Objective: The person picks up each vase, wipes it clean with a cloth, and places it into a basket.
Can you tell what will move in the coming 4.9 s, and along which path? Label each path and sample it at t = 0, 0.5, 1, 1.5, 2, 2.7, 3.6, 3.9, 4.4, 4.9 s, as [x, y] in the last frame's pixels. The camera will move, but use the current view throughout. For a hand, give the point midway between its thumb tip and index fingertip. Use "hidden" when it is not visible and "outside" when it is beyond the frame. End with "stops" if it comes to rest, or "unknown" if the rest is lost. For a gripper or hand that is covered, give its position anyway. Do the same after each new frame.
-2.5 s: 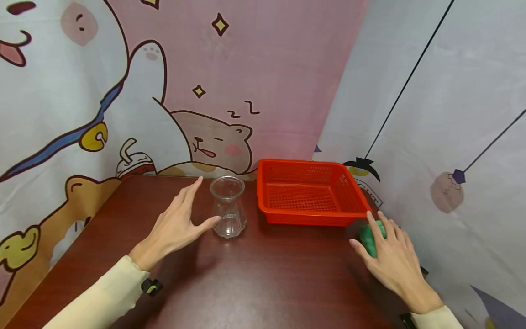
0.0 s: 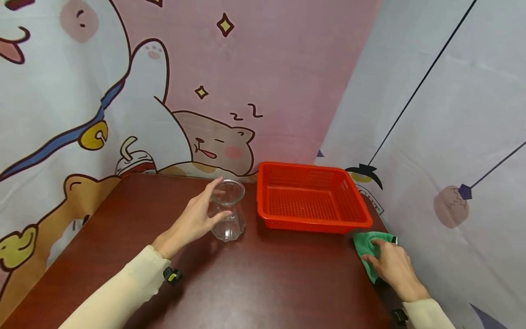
green cloth: [370, 249] [367, 253] [356, 256] [335, 253] [307, 250] [274, 241] [252, 224] [251, 222] [249, 220] [243, 223]
right hand: [374, 249] [378, 249] [364, 253] [347, 252] [315, 247] [279, 236] [256, 216] [257, 215] [256, 213] [249, 216]

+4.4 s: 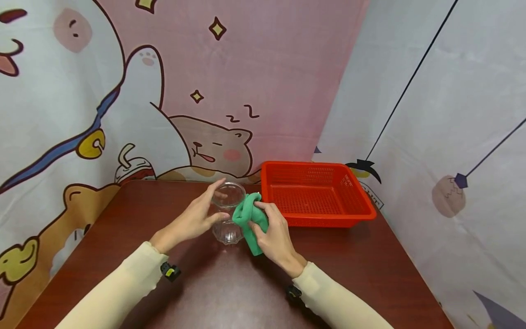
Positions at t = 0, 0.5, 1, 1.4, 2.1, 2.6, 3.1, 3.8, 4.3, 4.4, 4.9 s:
green cloth: [250, 220] [244, 223] [244, 237] [244, 246] [244, 248] [244, 247] [241, 240] [240, 227] [244, 215] stops
right hand: [256, 213] [249, 217] [250, 233] [251, 243] [250, 245] [251, 242] [251, 234] [249, 220] [250, 207] [249, 206] [247, 203]

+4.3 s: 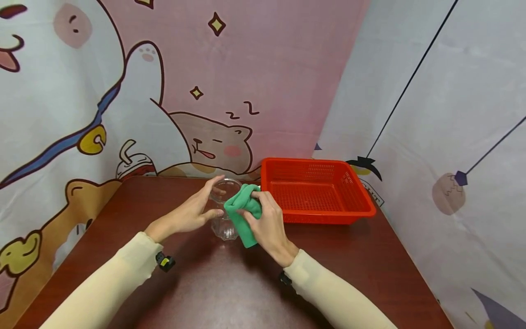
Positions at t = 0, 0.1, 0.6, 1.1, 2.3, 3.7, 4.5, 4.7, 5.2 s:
green cloth: [243, 211] [244, 209] [243, 210] [241, 217] [246, 237] [244, 237] [241, 224] [240, 221] [242, 214]
right hand: [249, 203] [248, 202] [246, 199] [244, 210] [254, 236] [252, 231] [248, 215] [246, 212] [248, 205]

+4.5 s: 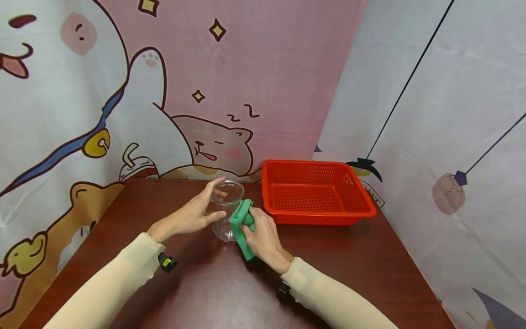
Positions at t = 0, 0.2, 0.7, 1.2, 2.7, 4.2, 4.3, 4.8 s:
green cloth: [242, 225] [241, 222] [243, 215] [243, 213] [243, 223] [246, 238] stops
right hand: [249, 216] [247, 213] [249, 206] [248, 205] [249, 219] [258, 237] stops

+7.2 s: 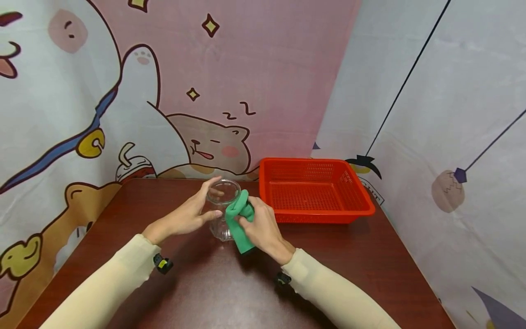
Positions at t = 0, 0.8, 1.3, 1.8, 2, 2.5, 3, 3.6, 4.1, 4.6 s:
green cloth: [238, 218] [240, 212] [239, 213] [238, 214] [238, 216] [238, 221] [241, 228] [243, 235] [245, 237] [244, 239]
right hand: [244, 209] [245, 203] [244, 204] [244, 206] [244, 209] [246, 215] [248, 223] [254, 232] [255, 238] [252, 235]

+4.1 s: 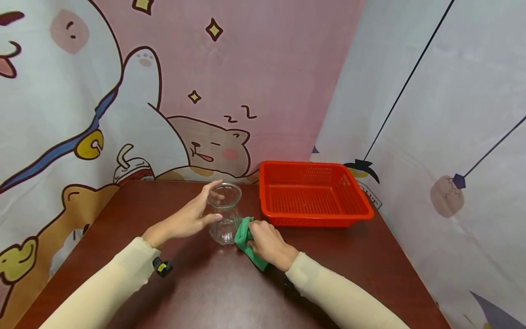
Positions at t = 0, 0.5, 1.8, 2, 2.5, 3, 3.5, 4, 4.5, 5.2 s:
green cloth: [245, 240] [244, 242] [242, 239] [240, 235] [239, 228] [239, 222] [245, 214] [246, 214] [251, 215] [263, 211]
right hand: [256, 241] [252, 238] [251, 231] [249, 228] [246, 221] [243, 213] [248, 204] [250, 204] [255, 204] [267, 200]

